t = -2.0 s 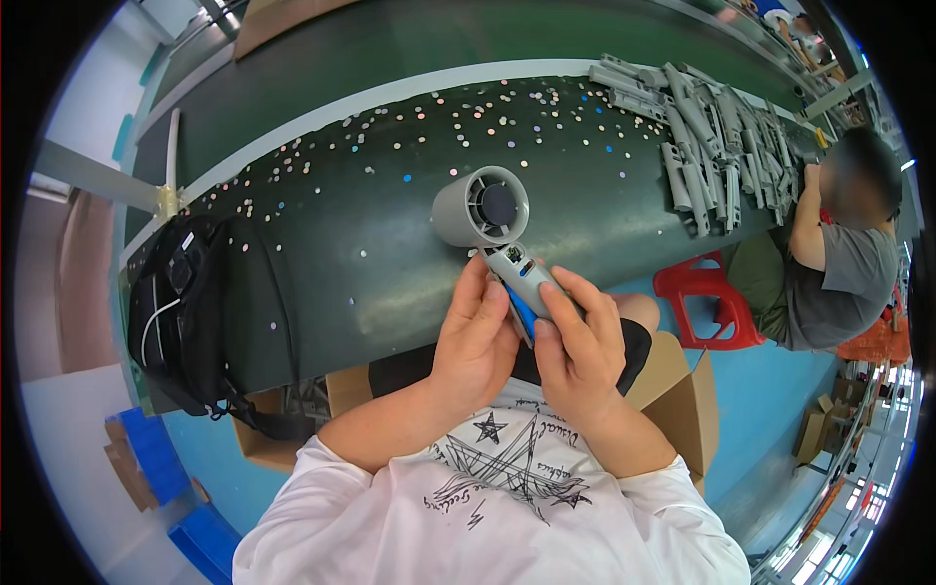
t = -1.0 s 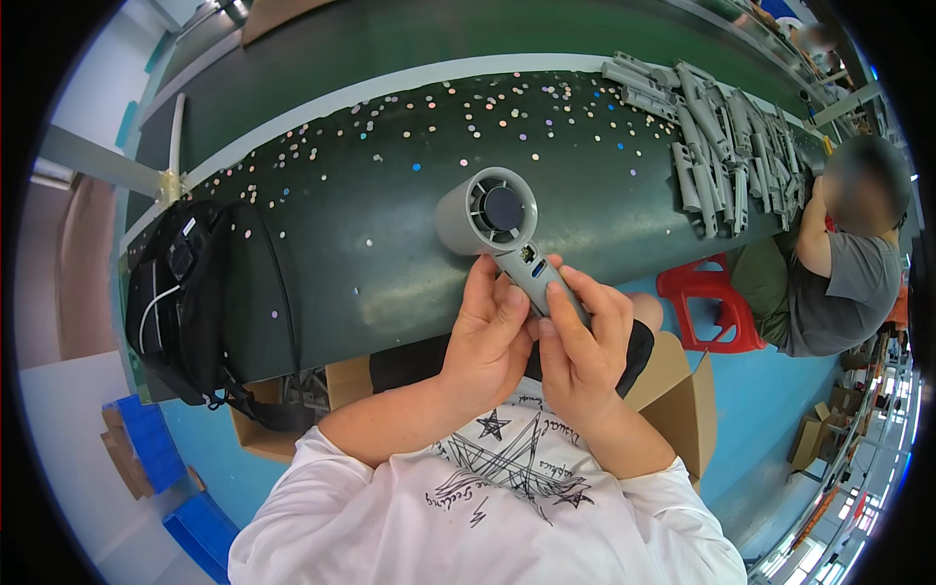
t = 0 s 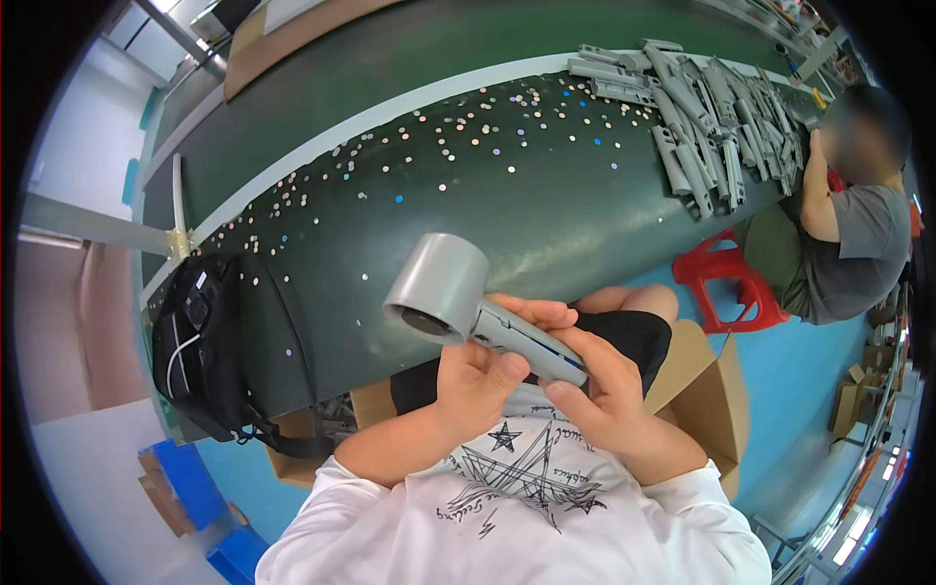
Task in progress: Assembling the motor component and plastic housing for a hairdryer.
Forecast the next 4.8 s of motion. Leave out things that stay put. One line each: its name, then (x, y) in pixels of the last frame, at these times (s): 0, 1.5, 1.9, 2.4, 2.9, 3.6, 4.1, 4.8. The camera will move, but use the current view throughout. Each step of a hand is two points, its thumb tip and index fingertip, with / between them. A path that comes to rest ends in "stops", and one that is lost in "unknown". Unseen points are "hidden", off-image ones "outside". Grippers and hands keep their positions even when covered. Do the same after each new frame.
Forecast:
gray hairdryer body with blue battery: (475, 310) (498, 335) (507, 348) (500, 340) (502, 347) (530, 290) (640, 46) outside
gray plastic handle cover: (526, 351) (544, 367) (550, 378) (545, 370) (545, 378) (563, 327) (638, 95) (425, 0)
left hand: (512, 359)/(521, 295) (541, 378)/(431, 267) (546, 379)/(457, 294) (543, 377)/(439, 281) (543, 383)/(457, 289) (477, 276)/(484, 222) (642, 244)/(631, 250) (686, 318)/(699, 304)
right hand: (547, 387)/(551, 328) (565, 386)/(580, 350) (570, 395)/(593, 363) (568, 392)/(586, 346) (565, 397)/(580, 343) (601, 321)/(548, 345) (640, 107)/(621, 91) outside/(414, 2)

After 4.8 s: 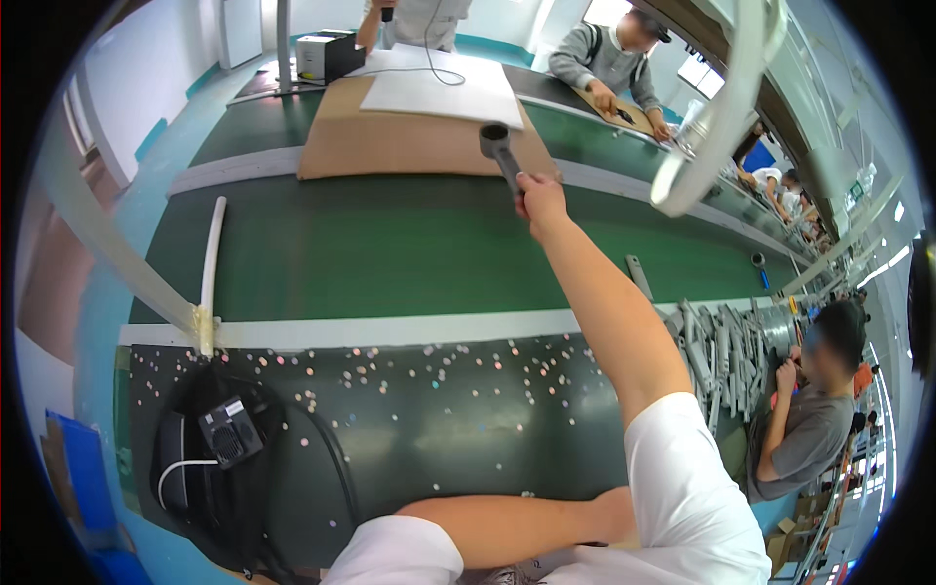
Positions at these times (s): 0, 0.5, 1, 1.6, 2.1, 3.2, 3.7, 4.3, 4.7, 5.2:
gray hairdryer body with blue battery: (502, 154) (439, 104) stops
gray plastic handle cover: (510, 171) (451, 111) stops
gray plastic handle cover: (639, 276) (639, 276) (639, 276) (599, 270) (679, 340) hidden hidden hidden hidden hidden
left hand: (653, 525)/(663, 513) (635, 527)/(642, 516) (625, 534)/(632, 522) (620, 527)/(617, 518) (627, 525)/(614, 517) (623, 522)/(615, 512) (611, 529)/(606, 517) stops
right hand: (513, 177)/(512, 180) (491, 274)/(485, 257) (496, 357)/(485, 347) (598, 276)/(598, 268) (671, 354)/(682, 344) (572, 330)/(574, 325) (564, 354)/(557, 344) stops

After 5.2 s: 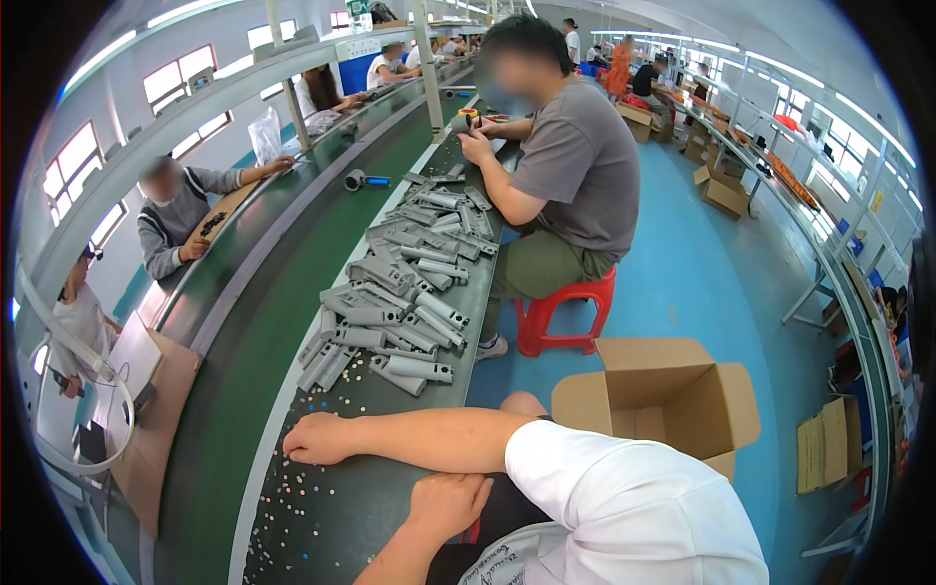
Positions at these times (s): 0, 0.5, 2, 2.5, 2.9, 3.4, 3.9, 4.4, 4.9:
gray hairdryer body with blue battery: (363, 181) (363, 181) (275, 378) (381, 556) (406, 556) (413, 555) (416, 555) (421, 552) (425, 551)
left hand: (487, 485)/(477, 485) (489, 482)/(479, 485) (346, 455)/(357, 433) (388, 552)/(395, 517) (414, 552)/(426, 523) (420, 556)/(431, 521) (421, 555)/(444, 530) (424, 553)/(448, 530) (430, 554)/(451, 529)
right hand: (296, 458)/(294, 457) (275, 436)/(274, 434) (342, 374)/(336, 372) (422, 518)/(413, 503) (437, 527)/(423, 524) (448, 535)/(430, 533) (447, 531)/(432, 528) (455, 535)/(442, 531) (452, 535)/(444, 533)

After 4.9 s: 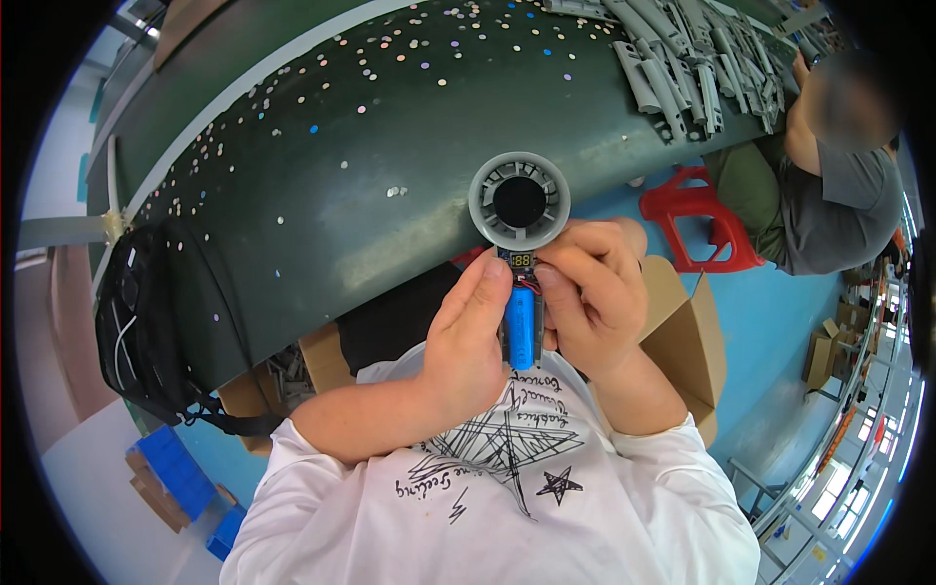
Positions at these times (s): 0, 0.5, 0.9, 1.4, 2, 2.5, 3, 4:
gray hairdryer body with blue battery: (521, 252) (523, 256) (528, 257) (522, 261) (514, 254) (509, 251) (512, 257) (425, 221)
gray plastic handle cover: (665, 99) (665, 99) (665, 99) (665, 99) (665, 99) (665, 99) (665, 99) (577, 107)
left hand: (487, 259)/(538, 256) (490, 264)/(534, 242) (492, 262)/(545, 258) (485, 272)/(539, 255) (480, 266)/(531, 262) (475, 265)/(530, 244) (481, 270)/(529, 244) (401, 233)/(456, 208)
right hand: (537, 265)/(545, 254) (542, 272)/(546, 253) (549, 285)/(558, 263) (544, 312)/(549, 269) (539, 311)/(543, 260) (534, 351)/(529, 296) (528, 319)/(529, 259) (611, 144)/(611, 114)

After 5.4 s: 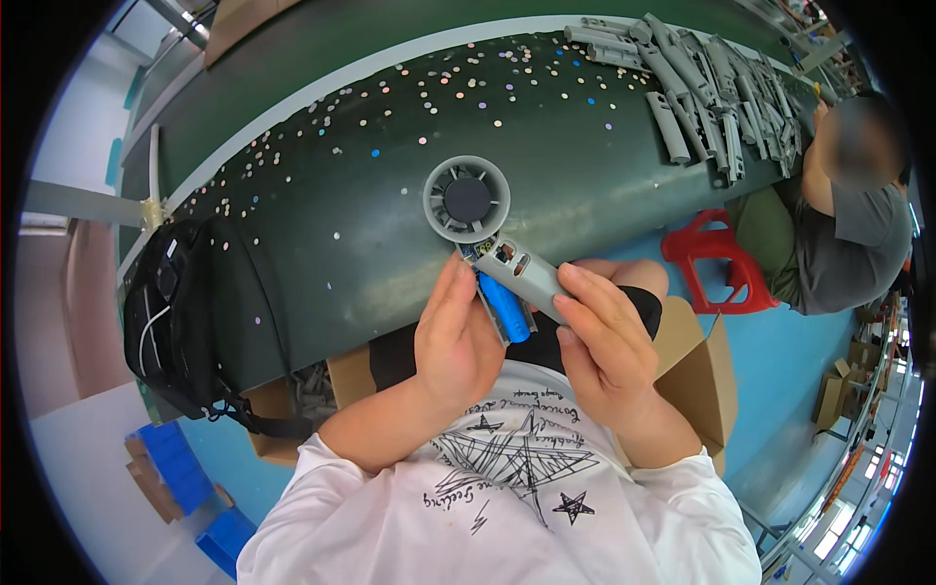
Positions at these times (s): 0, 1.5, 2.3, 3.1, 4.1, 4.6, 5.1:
gray hairdryer body with blue battery: (480, 243) (490, 245) (478, 276) (491, 275) (493, 279) (480, 239) (481, 230)
gray plastic handle cover: (528, 278) (518, 278) (545, 309) (574, 311) (569, 310) (548, 293) (558, 276)
left hand: (457, 263)/(492, 234) (485, 277)/(505, 216) (501, 321)/(524, 257) (519, 328)/(529, 235) (536, 321)/(538, 269) (466, 267)/(526, 240) (481, 276)/(532, 228)
right hand: (569, 325)/(563, 295) (556, 331)/(546, 305) (545, 363)/(539, 308) (548, 360)/(567, 312) (537, 356)/(550, 310) (505, 358)/(540, 287) (520, 350)/(551, 282)

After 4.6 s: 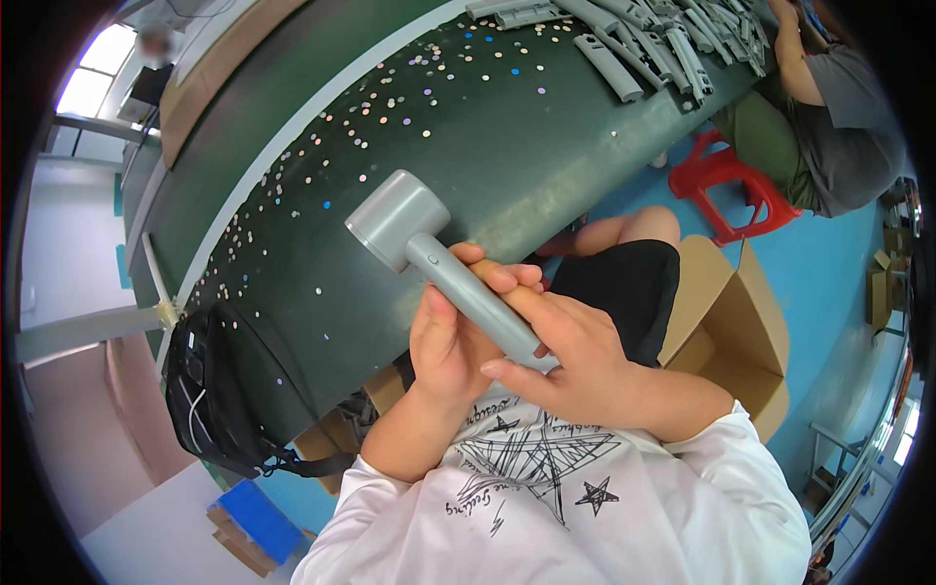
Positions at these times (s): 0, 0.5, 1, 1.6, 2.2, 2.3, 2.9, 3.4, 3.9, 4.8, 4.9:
gray hairdryer body with blue battery: (431, 259) (423, 253) (397, 19) (285, 17) (198, 47) (198, 47) hidden hidden hidden hidden hidden
gray plastic handle cover: (474, 309) (467, 295) (358, 43) (272, 28) (176, 61) hidden hidden hidden hidden hidden hidden
left hand: (421, 292)/(473, 245) (429, 300)/(475, 232) (429, 56)/(460, 67) (552, 124)/(555, 131) (565, 143)/(562, 145) (575, 167)/(570, 168) (547, 183)/(532, 189) (537, 153)/(529, 178) (527, 135)/(524, 171) unknown
right hand: (489, 367)/(502, 287) (500, 355)/(509, 281) (489, 72)/(476, 101) (309, 20)/(317, 25) (287, 69)/(283, 68) (326, 91)/(322, 94) (369, 87)/(366, 88) (373, 77)/(369, 80) (382, 68)/(378, 71) (386, 77)/(379, 76) (385, 79)/(379, 78)

